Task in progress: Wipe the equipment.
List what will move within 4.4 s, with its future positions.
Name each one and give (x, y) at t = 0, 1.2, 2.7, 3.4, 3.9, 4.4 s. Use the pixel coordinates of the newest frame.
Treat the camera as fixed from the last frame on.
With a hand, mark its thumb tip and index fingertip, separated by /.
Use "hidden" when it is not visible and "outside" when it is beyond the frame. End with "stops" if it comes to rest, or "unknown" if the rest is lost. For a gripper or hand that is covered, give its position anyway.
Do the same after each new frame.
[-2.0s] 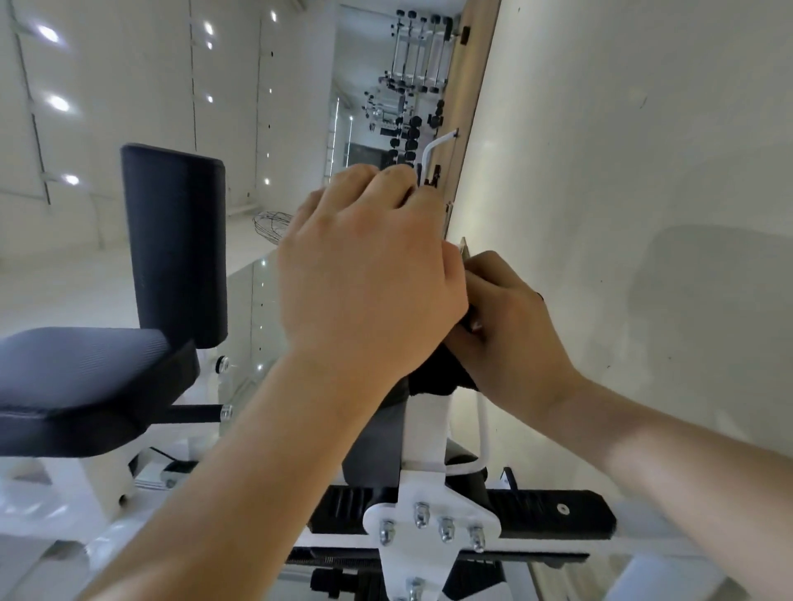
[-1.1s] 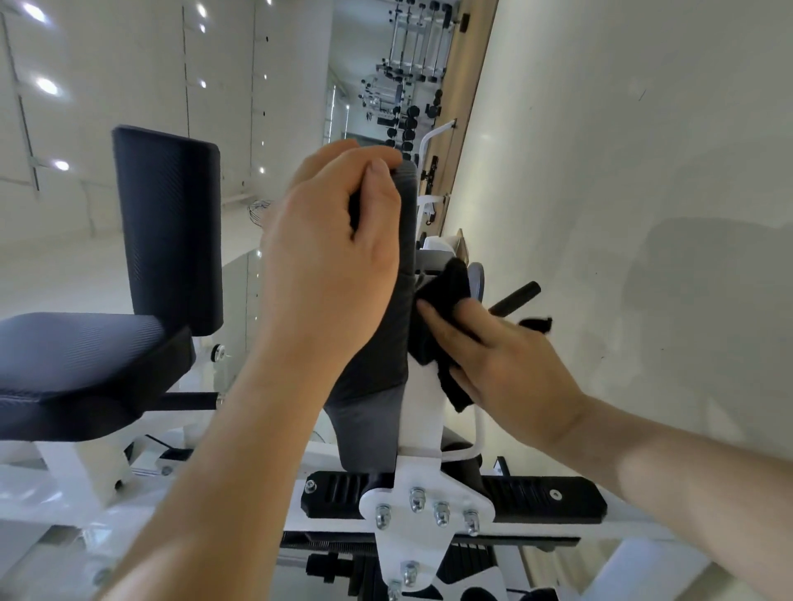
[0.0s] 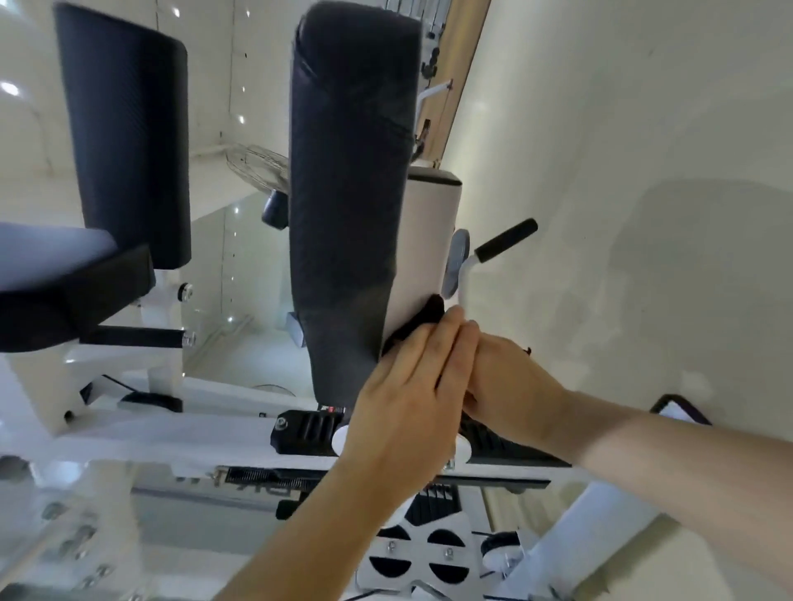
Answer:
black cleaning cloth: (421, 322) (453, 412) (475, 222) (445, 115) (446, 316) (412, 368)
left hand: (442, 387)/(457, 324) (431, 481)/(432, 439) unknown
right hand: (441, 377)/(439, 375) (433, 420)/(417, 414) (464, 245)/(473, 194) (440, 180)/(429, 118) (418, 340)/(400, 338) (408, 387)/(393, 366)

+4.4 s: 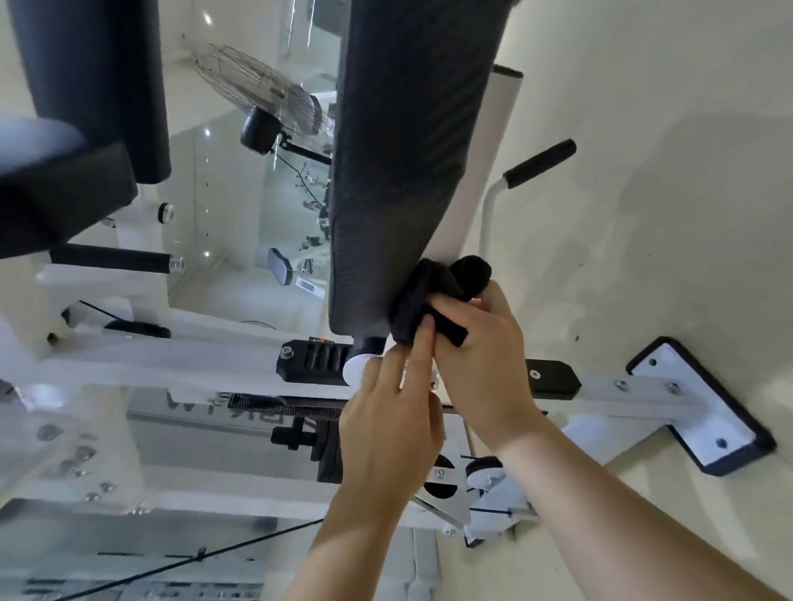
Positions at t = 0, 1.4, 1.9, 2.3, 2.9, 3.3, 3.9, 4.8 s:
black cleaning cloth: (434, 297) (349, 405) (318, 409) (429, 405) (527, 414) (447, 413) (384, 385) (366, 471)
left hand: (425, 394)/(423, 319) (372, 436)/(337, 409) (343, 424)/(323, 413) (441, 442)/(433, 442) (518, 430)/(517, 412) (477, 442)/(459, 429) (406, 408)/(382, 382) (385, 500)/(361, 480)
right hand: (428, 317)/(413, 295) (359, 406)/(362, 396) (329, 405)/(328, 403) (460, 420)/(442, 415) (556, 429)/(536, 422) (464, 426)/(450, 415) (402, 394)/(399, 371) (391, 478)/(364, 468)

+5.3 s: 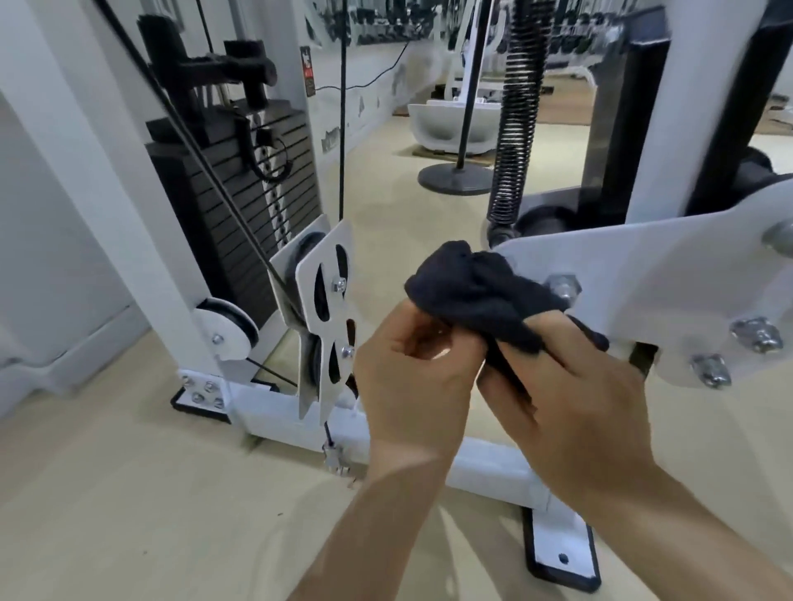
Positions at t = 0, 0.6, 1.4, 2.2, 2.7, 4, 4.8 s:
black cleaning cloth: (486, 301) (329, 268) (346, 274) (329, 358) (356, 340) (306, 293) (313, 358)
left hand: (469, 327)/(474, 310) (288, 273)/(292, 285) (284, 290)/(286, 255) (282, 279)/(284, 241) (293, 284)/(293, 242) (295, 295)/(305, 268) (304, 345)/(319, 344)
right hand: (501, 344)/(491, 326) (323, 283)/(308, 286) (348, 270)/(331, 281) (344, 348)/(338, 346) (355, 310)/(335, 328) (289, 264)/(306, 247) (268, 279)/(291, 240)

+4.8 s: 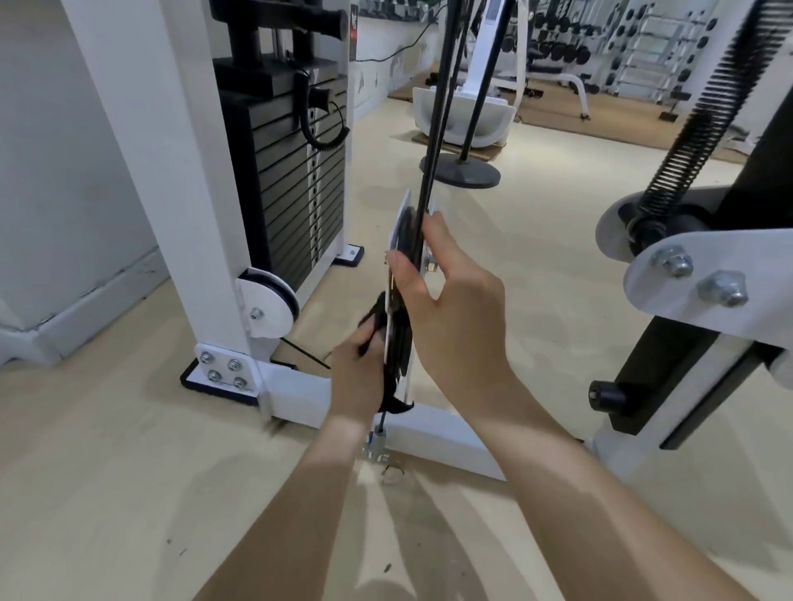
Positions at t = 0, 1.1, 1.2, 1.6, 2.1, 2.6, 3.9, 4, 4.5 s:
black cleaning cloth: (382, 341) (473, 443) (522, 466) (483, 475) (423, 432) (379, 496) (405, 476) (458, 472) (580, 600)
left hand: (373, 327)/(387, 327) (474, 452)/(474, 409) (543, 480)/(545, 436) (473, 516)/(480, 480) (429, 443)/(430, 417) (361, 475)/(373, 455) (481, 450)/(485, 451) (535, 458)/(543, 461) (607, 511)/(623, 544)
right hand: (395, 253)/(415, 212) (533, 486)/(523, 429) (562, 502)/(562, 454) (505, 495)/(490, 469) (447, 435)/(437, 432) (391, 490)/(377, 464) (531, 500)/(520, 462) (546, 505)/(536, 460) (604, 565)/(581, 508)

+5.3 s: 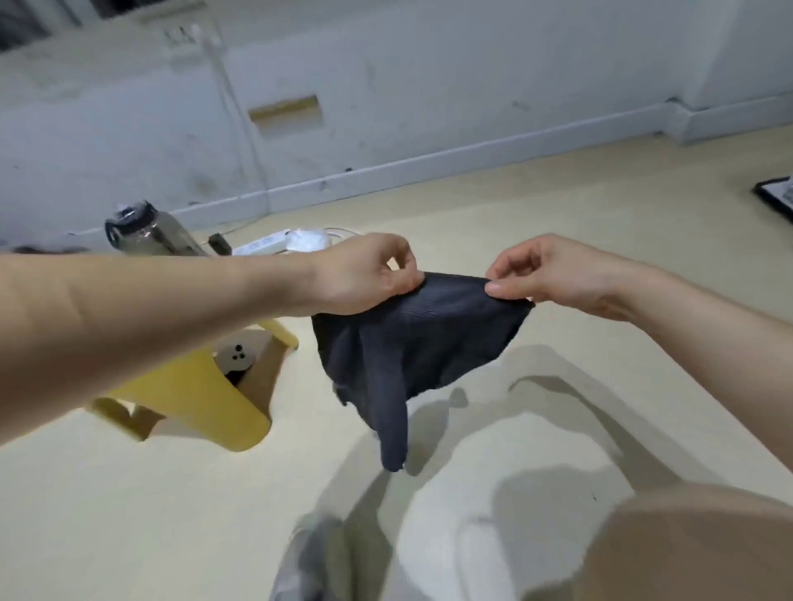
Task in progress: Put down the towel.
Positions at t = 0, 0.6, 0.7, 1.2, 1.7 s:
black cleaning cloth: (415, 337) (48, 473) outside outside outside
left hand: (426, 261)/(413, 281) outside outside outside outside
right hand: (484, 289)/(490, 296) (155, 421)/(163, 416) (80, 416)/(90, 416) outside outside

